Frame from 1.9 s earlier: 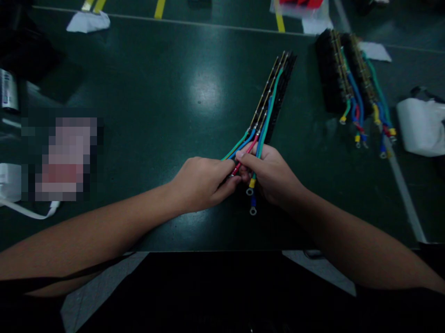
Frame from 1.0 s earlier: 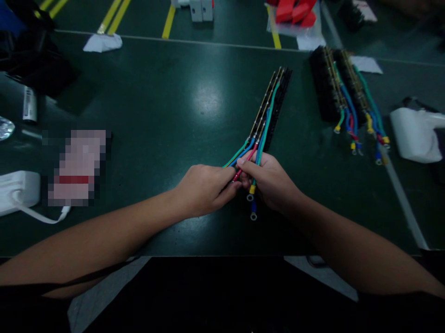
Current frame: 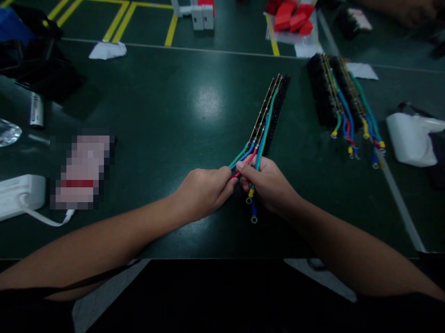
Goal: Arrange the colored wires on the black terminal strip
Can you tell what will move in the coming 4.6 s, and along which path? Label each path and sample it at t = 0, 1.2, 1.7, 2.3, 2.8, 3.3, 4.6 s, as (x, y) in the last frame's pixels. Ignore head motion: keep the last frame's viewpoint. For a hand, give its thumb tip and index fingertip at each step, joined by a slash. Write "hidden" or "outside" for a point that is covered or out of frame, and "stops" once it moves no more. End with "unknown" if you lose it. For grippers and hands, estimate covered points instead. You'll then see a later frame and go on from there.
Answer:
right hand: (236, 162)/(241, 175) (237, 162)/(240, 173) (237, 162)/(241, 175) (235, 161)/(237, 170) (244, 144)/(240, 167) (246, 143)/(240, 166) (238, 166)/(240, 170)

